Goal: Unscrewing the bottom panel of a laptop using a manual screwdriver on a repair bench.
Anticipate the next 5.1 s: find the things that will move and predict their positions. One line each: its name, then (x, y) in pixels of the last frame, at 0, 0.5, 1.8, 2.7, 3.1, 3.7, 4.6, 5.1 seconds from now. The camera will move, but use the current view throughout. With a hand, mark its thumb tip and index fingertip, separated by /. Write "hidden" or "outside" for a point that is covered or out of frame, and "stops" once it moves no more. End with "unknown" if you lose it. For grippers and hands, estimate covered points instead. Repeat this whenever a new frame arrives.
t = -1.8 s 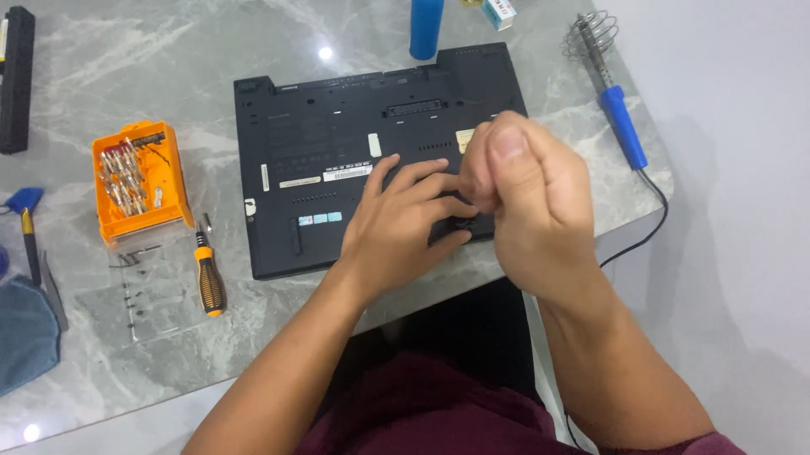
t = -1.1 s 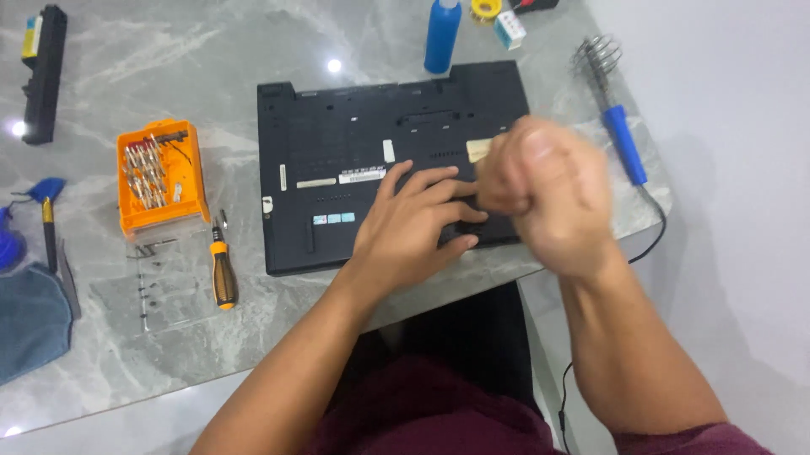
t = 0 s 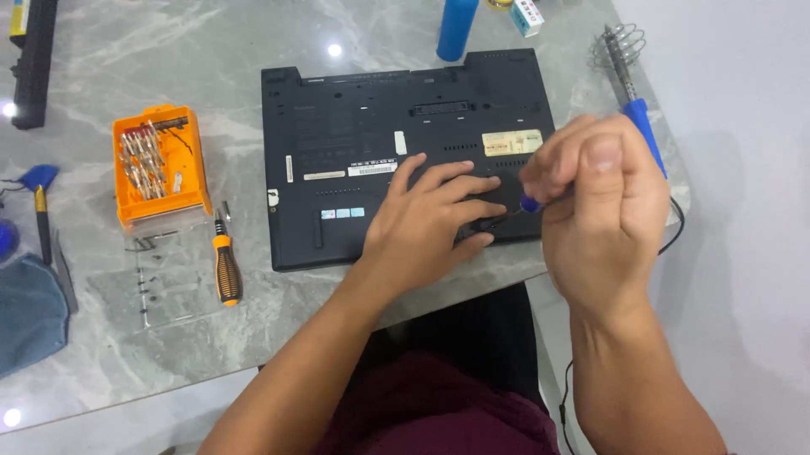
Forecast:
blue-purple precision screwdriver: (534, 201) (567, 183) (556, 170) (546, 170) (537, 176) (541, 172) (539, 180) (530, 187)
left hand: (488, 238)/(501, 212) (489, 236)/(496, 218) (550, 190)/(557, 184) (548, 190)/(543, 190) (533, 196)/(543, 179) (541, 199)/(539, 185) (537, 197)/(531, 188) (536, 209)/(519, 191)
right hand: (597, 135)/(558, 177) (625, 126)/(585, 159) (573, 159)/(597, 146) (552, 165)/(580, 158) (547, 173)/(563, 158) (553, 172)/(570, 156) (528, 158)/(572, 150) (533, 175)/(550, 159)

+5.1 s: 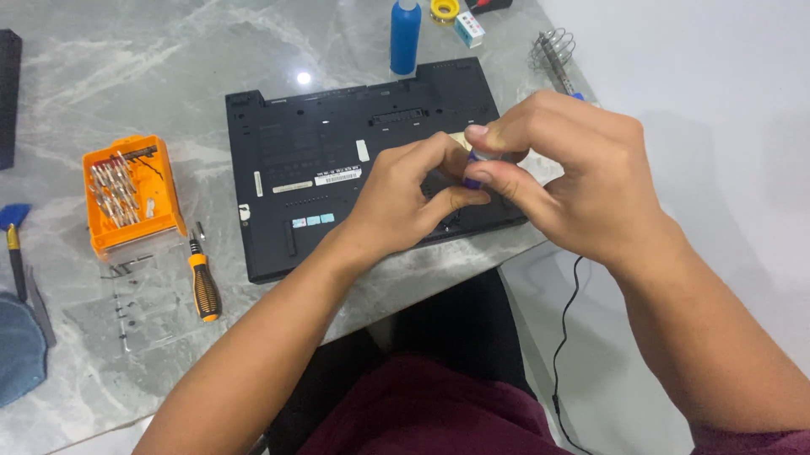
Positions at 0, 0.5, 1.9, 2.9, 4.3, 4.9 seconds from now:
blue-purple precision screwdriver: (473, 174) (477, 174) (488, 172) (493, 173) (492, 166) (469, 156)
left hand: (485, 195)/(467, 181) (473, 187)/(483, 173) (489, 193)/(496, 190) (500, 207)/(495, 183) (480, 189)/(486, 186) (450, 223)/(465, 195)
right hand: (471, 161)/(483, 145) (477, 159)/(495, 148) (493, 151)/(496, 128) (507, 165)/(514, 139) (525, 107)/(498, 150) (521, 94)/(522, 173)

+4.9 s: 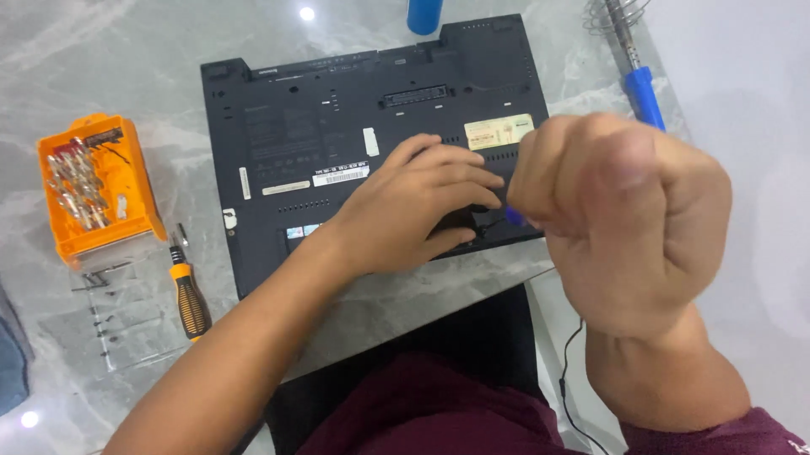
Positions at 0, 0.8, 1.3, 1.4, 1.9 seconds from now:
blue-purple precision screwdriver: (516, 215) (493, 220) (512, 235) (517, 233) hidden
left hand: (471, 237)/(492, 206) (489, 232)/(509, 225) (494, 226)/(494, 229) (495, 226)/(491, 229) (475, 214)/(493, 227)
right hand: (616, 144)/(590, 240) (630, 225)/(630, 262) (560, 180)/(556, 183) (575, 170)/(552, 188) (582, 132)/(570, 239)

